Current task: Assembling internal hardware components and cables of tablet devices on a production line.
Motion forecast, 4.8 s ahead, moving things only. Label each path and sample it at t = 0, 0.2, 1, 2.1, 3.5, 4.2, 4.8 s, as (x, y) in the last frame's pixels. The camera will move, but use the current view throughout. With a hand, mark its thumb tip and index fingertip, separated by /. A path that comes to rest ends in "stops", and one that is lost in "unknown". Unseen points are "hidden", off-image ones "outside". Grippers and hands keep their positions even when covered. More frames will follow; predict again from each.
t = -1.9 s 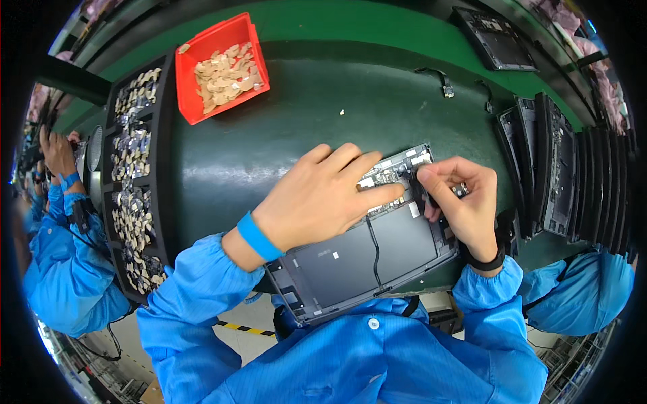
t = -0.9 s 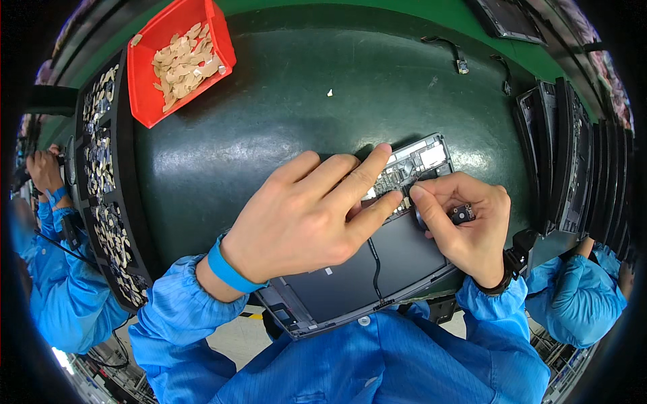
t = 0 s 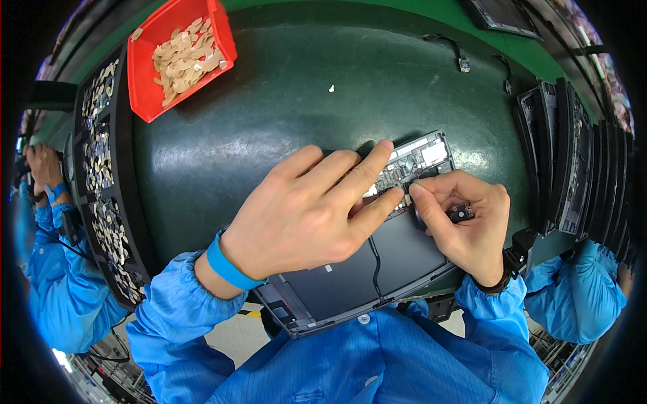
open tablet chassis: (356, 242) (356, 242) (356, 242) (356, 242) (342, 236) (358, 225) (282, 19)
black flex cable with small module: (456, 213) (456, 213) (432, 193) hidden hidden hidden hidden
left hand: (342, 201)/(391, 189) (342, 201)/(391, 189) (353, 203)/(392, 183) (425, 220)/(442, 209) (425, 243)/(432, 200) (437, 249)/(453, 212) (473, 277)/(470, 266)
right hand: (418, 193)/(420, 191) (417, 193)/(419, 191) (451, 182)/(451, 152) unknown

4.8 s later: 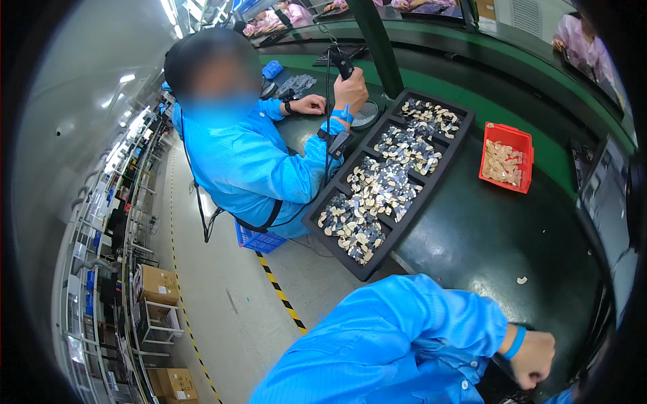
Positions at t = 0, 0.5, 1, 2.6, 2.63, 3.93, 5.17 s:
open tablet chassis: (549, 186) (549, 116) (449, 68) stops
open tablet chassis: (583, 162) (583, 162) (583, 162) (520, 275) (520, 275) (519, 284) (519, 284)
left hand: (525, 385)/(527, 378) (536, 383)/(538, 376) (532, 376)/(528, 366) (394, 156)/(389, 148) (398, 155)/(391, 149) (571, 222)/(570, 219) (558, 237)/(560, 228)

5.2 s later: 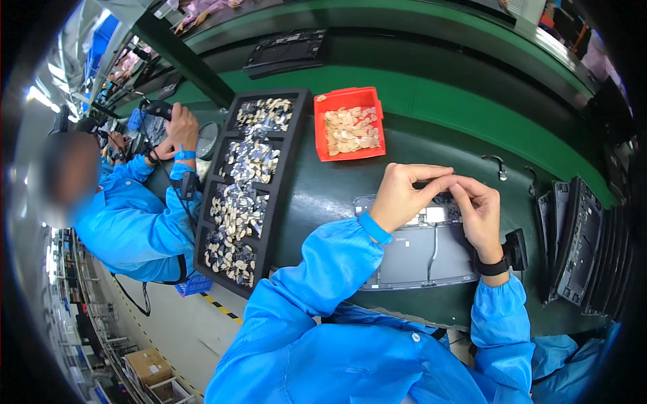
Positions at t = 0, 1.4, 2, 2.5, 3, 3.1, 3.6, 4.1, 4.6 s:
open tablet chassis: (420, 242) (420, 242) (420, 242) (420, 242) (420, 242) (425, 237) (418, 259) stops
black flex cable with small module: (445, 182) (444, 203) (442, 204) (447, 184) (477, 188) (493, 201) (482, 257) stops
left hand: (447, 180)/(447, 168) (442, 202)/(450, 193) (438, 191)/(441, 188) (409, 151)/(401, 151) (449, 198)/(448, 177) (445, 218)/(449, 187) (433, 254)/(451, 237) stops
right hand: (451, 188)/(445, 177) (438, 205)/(435, 202) (439, 203)/(436, 206) (450, 192)/(446, 169) (476, 182)/(470, 174) (495, 192)/(490, 184) (465, 238)/(466, 235) (462, 238)/(460, 237) (462, 238)/(459, 238)

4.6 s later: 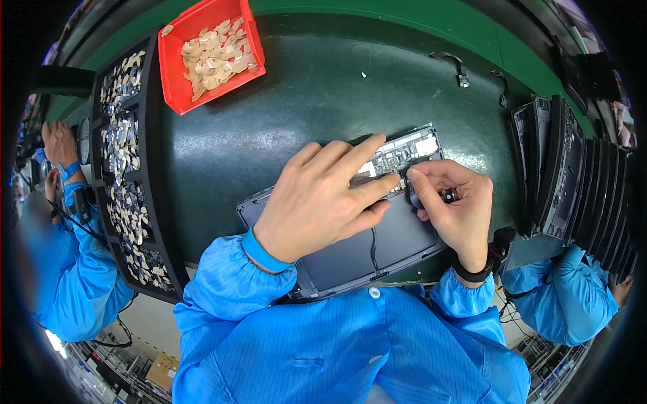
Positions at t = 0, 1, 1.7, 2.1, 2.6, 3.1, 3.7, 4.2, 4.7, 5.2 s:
black flex cable with small module: (445, 196) (441, 194) (424, 182) (442, 183) hidden hidden hidden hidden hidden hidden
left hand: (374, 204)/(392, 180) (375, 203)/(394, 181) (380, 201)/(391, 175) (422, 204)/(430, 188) (416, 204)/(425, 191) (418, 202)/(426, 190) (427, 197)/(434, 185) (435, 207)/(435, 193) stops
right hand: (415, 175)/(411, 172) (411, 174)/(410, 174) (418, 168)/(421, 154) (449, 159)/(446, 144) (475, 153)/(466, 143) (473, 154)/(464, 144) (470, 155)/(463, 145) (468, 157)/(461, 147) (465, 174)/(458, 165) (464, 174)/(458, 165)

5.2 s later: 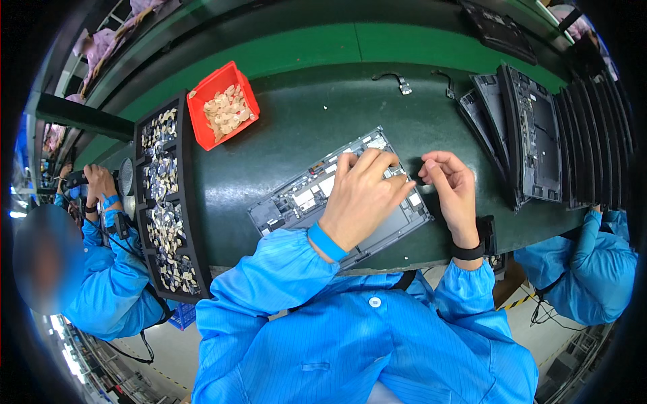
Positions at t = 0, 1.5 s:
open tablet chassis: (341, 203) (382, 37)
left hand: (404, 191)/(401, 182) (433, 235)/(442, 217)
right hand: (427, 163)/(421, 158) (467, 34)/(458, 35)

